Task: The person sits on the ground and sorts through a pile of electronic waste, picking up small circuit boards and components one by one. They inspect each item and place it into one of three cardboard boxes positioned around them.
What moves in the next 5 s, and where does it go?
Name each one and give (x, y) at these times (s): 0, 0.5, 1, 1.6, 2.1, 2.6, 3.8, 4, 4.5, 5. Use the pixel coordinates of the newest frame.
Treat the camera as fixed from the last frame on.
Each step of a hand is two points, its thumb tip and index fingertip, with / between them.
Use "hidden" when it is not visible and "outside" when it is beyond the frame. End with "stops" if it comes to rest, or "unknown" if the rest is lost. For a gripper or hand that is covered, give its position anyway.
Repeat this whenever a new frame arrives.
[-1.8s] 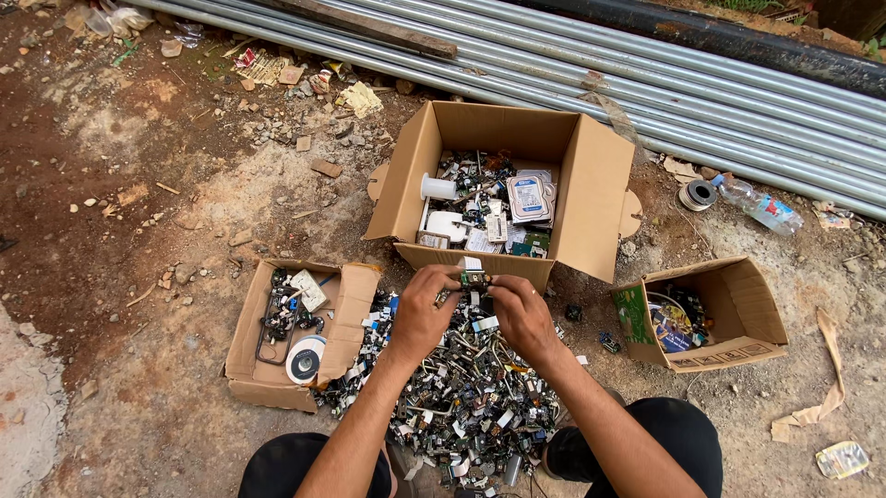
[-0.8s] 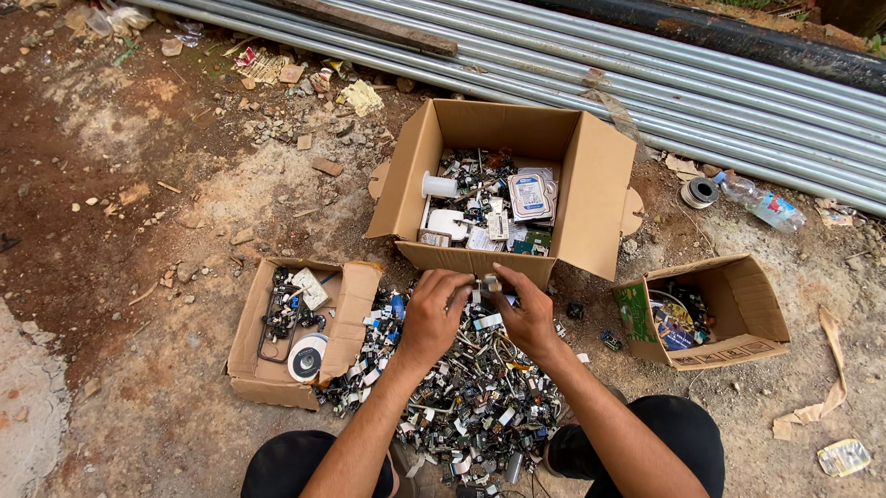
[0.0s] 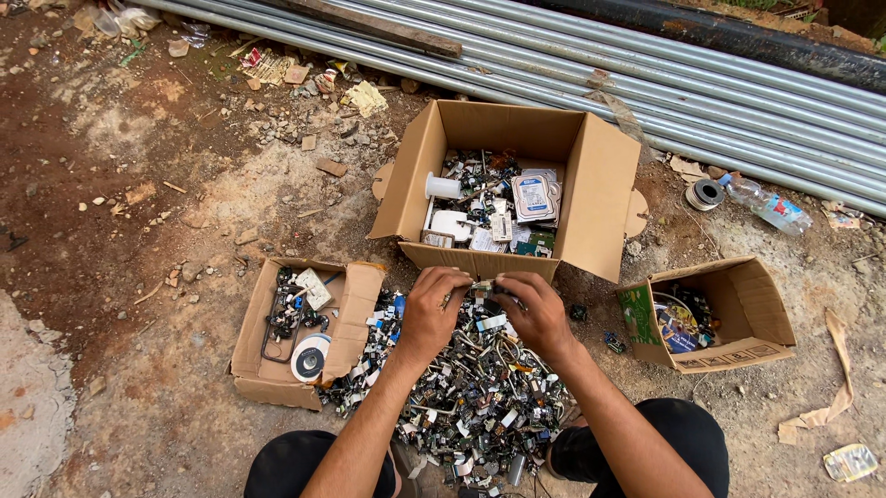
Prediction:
small green circuit board with white ribbon cable: (482, 286) (484, 279) (386, 282) (246, 298) hidden hidden hidden hidden hidden hidden
left hand: (464, 286)/(470, 285) (491, 302)/(474, 270) (393, 285)/(385, 282) (251, 313)/(254, 308) (305, 295)/(303, 290) (351, 283)/(331, 269) (321, 283)/(328, 278) (323, 281)/(330, 277) (327, 283)/(335, 279) (362, 285)/(364, 280)
right hand: (498, 294)/(498, 281) (501, 280)/(503, 268) (500, 277)/(497, 261) (477, 294)/(476, 284) (470, 301)/(466, 286) (476, 356)/(478, 345) (466, 393)/(456, 369) (469, 386)/(467, 382) (472, 404)/(476, 394) (478, 368)/(487, 362)

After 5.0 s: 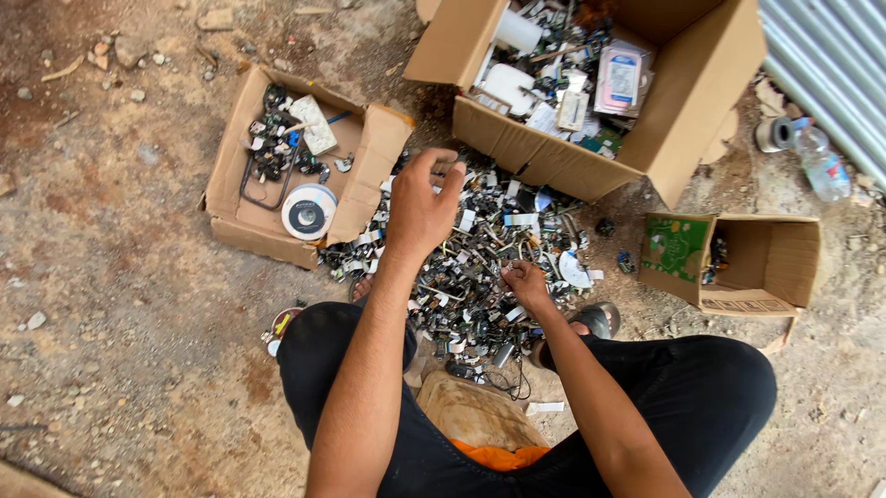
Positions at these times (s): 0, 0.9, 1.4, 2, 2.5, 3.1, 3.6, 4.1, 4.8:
half-round white and grey circuit board: (508, 270) (613, 195) (612, 190) (599, 175) (598, 177) (586, 184) (569, 178) (583, 188) (590, 203)
left hand: (460, 167)/(455, 157) (598, 204)/(606, 172) (604, 187)/(598, 166) (581, 179)/(576, 177) (584, 185)/(577, 181) (586, 179)/(586, 170) (554, 157)/(577, 175) (572, 186)/(575, 184) (585, 205)/(580, 197)
right hand: (503, 271)/(510, 265) (634, 197)/(629, 172) (637, 188)/(617, 172) (623, 186)/(601, 194) (623, 185)/(606, 196) (597, 208)/(593, 184) (597, 206)/(604, 177) (592, 212)/(604, 181) (587, 215)/(594, 190)

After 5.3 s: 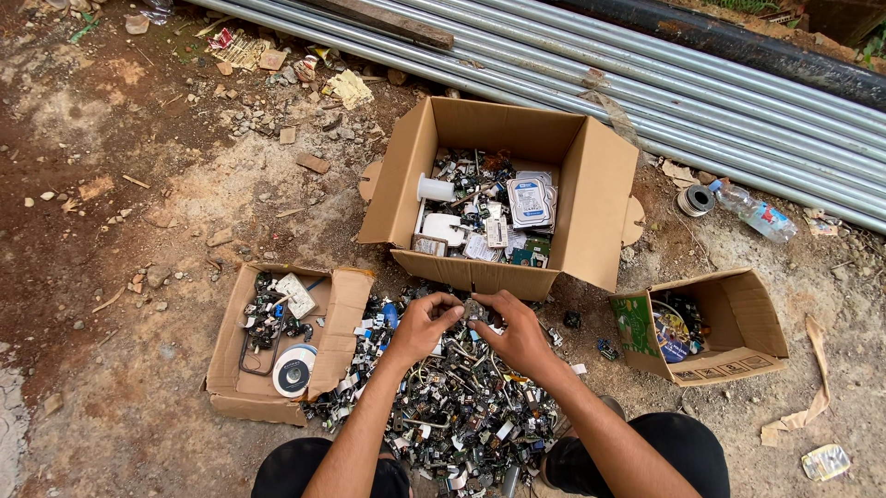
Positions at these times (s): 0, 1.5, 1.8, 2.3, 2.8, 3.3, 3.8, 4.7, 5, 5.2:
half-round white and grey circuit board: (472, 310) (502, 318) (499, 307) (504, 187) hidden hidden hidden hidden hidden hidden
left hand: (463, 308)/(465, 304) (461, 317)/(459, 301) (455, 318)/(450, 302) (452, 319)/(446, 298) (389, 290)/(393, 274) (367, 284)/(372, 268) (365, 285)/(369, 269) (369, 288)/(376, 271) (386, 300)/(393, 283) (396, 304)/(402, 285)
right hand: (475, 323)/(472, 297) (512, 334)/(513, 327) (509, 306)/(509, 304) (486, 204)/(509, 189) (472, 387)/(470, 378) (465, 379)/(465, 373) (455, 358)/(450, 348) (456, 364)/(462, 353) (469, 353)/(478, 347) (471, 340)/(482, 333)

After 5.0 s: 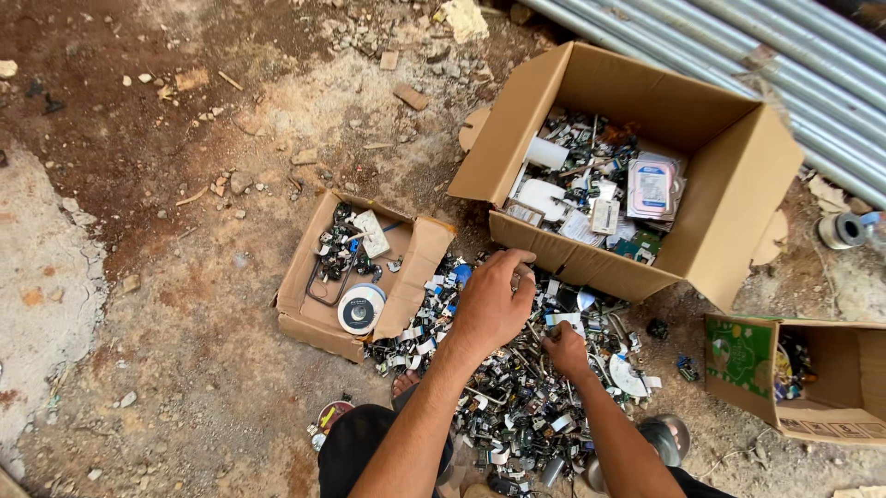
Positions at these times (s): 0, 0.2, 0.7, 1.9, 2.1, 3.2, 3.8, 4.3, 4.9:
small black and silver circuit module: (551, 332) (569, 322) (608, 316) (643, 340) (647, 337) stops
left hand: (526, 277)/(532, 258) (537, 285)/(542, 263) (600, 334)/(619, 286) (672, 368)/(653, 318) (673, 361)/(654, 310) (664, 362)/(663, 324) (646, 348)/(655, 322) (655, 352)/(652, 321) (656, 345)/(641, 327)
right hand: (544, 338)/(554, 334) (555, 327)/(566, 321) (609, 330)/(610, 295) (658, 348)/(642, 320) (662, 346)/(646, 320) (683, 342)/(673, 300) (667, 358)/(684, 302) (678, 350)/(667, 318) (684, 331)/(655, 342)

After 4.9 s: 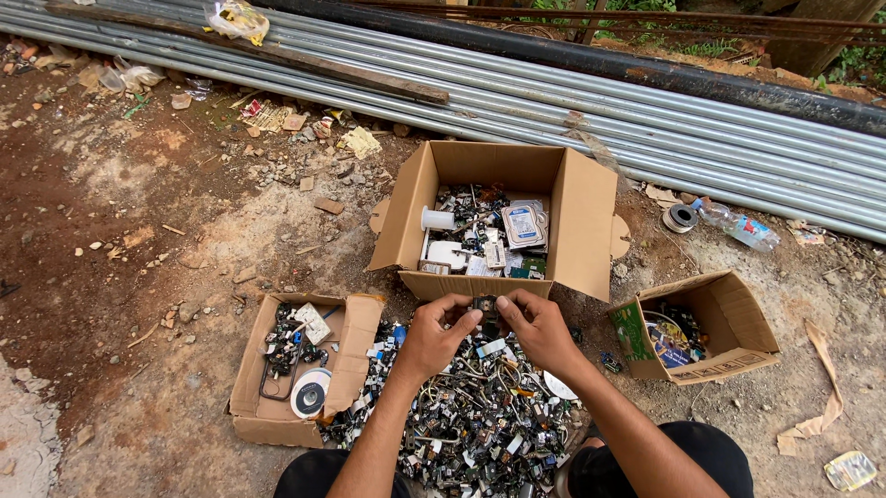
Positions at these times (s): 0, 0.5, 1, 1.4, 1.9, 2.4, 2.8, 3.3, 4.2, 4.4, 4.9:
small black and silver circuit module: (485, 306) (472, 305) (492, 325) (637, 334) hidden hidden hidden hidden hidden hidden hidden
dark square circuit board: hidden hidden hidden hidden hidden hidden hidden (528, 359) (478, 321) (474, 308) (471, 299)
left hand: (477, 308)/(477, 303) (461, 302)/(468, 292) (486, 330)/(487, 309) (509, 387)/(496, 348) (493, 391)/(470, 360) (474, 411)/(461, 378) (464, 454)/(453, 419) (462, 434)/(459, 398) (474, 331)/(470, 300) (466, 324)/(462, 295) (461, 312)/(457, 286)
right hand: (503, 296)/(493, 312) (486, 322)/(483, 311) (501, 332)/(504, 317) (639, 331)/(635, 333) (674, 331)/(673, 320) (536, 398)/(533, 394) (541, 371)/(553, 353) (530, 358)/(526, 357) (495, 313)/(490, 298) (486, 323)/(483, 288) (485, 319)/(482, 284)

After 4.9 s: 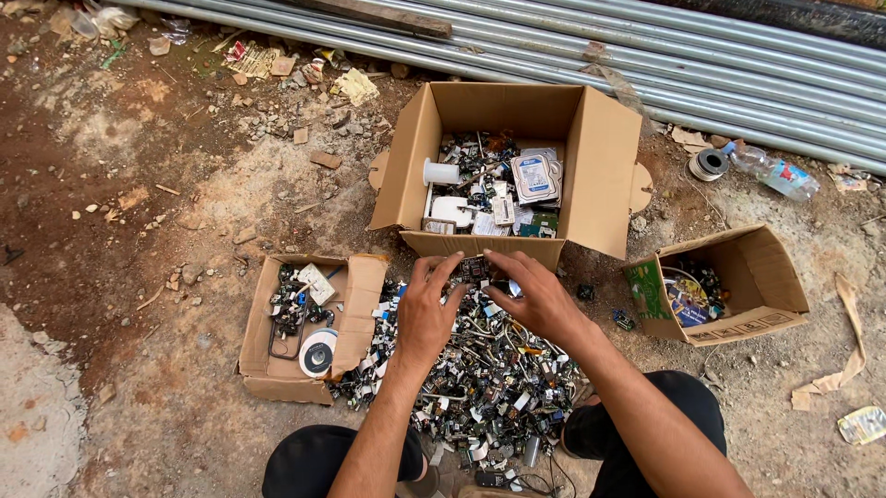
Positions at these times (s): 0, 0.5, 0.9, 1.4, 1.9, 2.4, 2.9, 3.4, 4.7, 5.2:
dark square circuit board: (475, 268) (476, 274) (482, 270) (483, 270) (481, 269) (492, 269) (490, 269) (485, 265) (495, 182) hidden
left hand: (464, 283)/(459, 254) (476, 290)/(464, 258) (468, 279)/(468, 276) (466, 274)/(467, 282) (467, 274)/(470, 284) (487, 284)/(484, 282) (490, 287)/(471, 265) (476, 282)/(477, 267) (499, 361)/(490, 348) (451, 340)/(461, 315)
right hand: (490, 290)/(486, 253) (486, 290)/(485, 253) (495, 272)/(487, 277) (499, 263)/(491, 279) (493, 272)/(488, 266) (497, 271)/(494, 244) (497, 286)/(488, 246) (498, 274)/(491, 240) (501, 186)/(506, 179) (496, 275)/(498, 265)

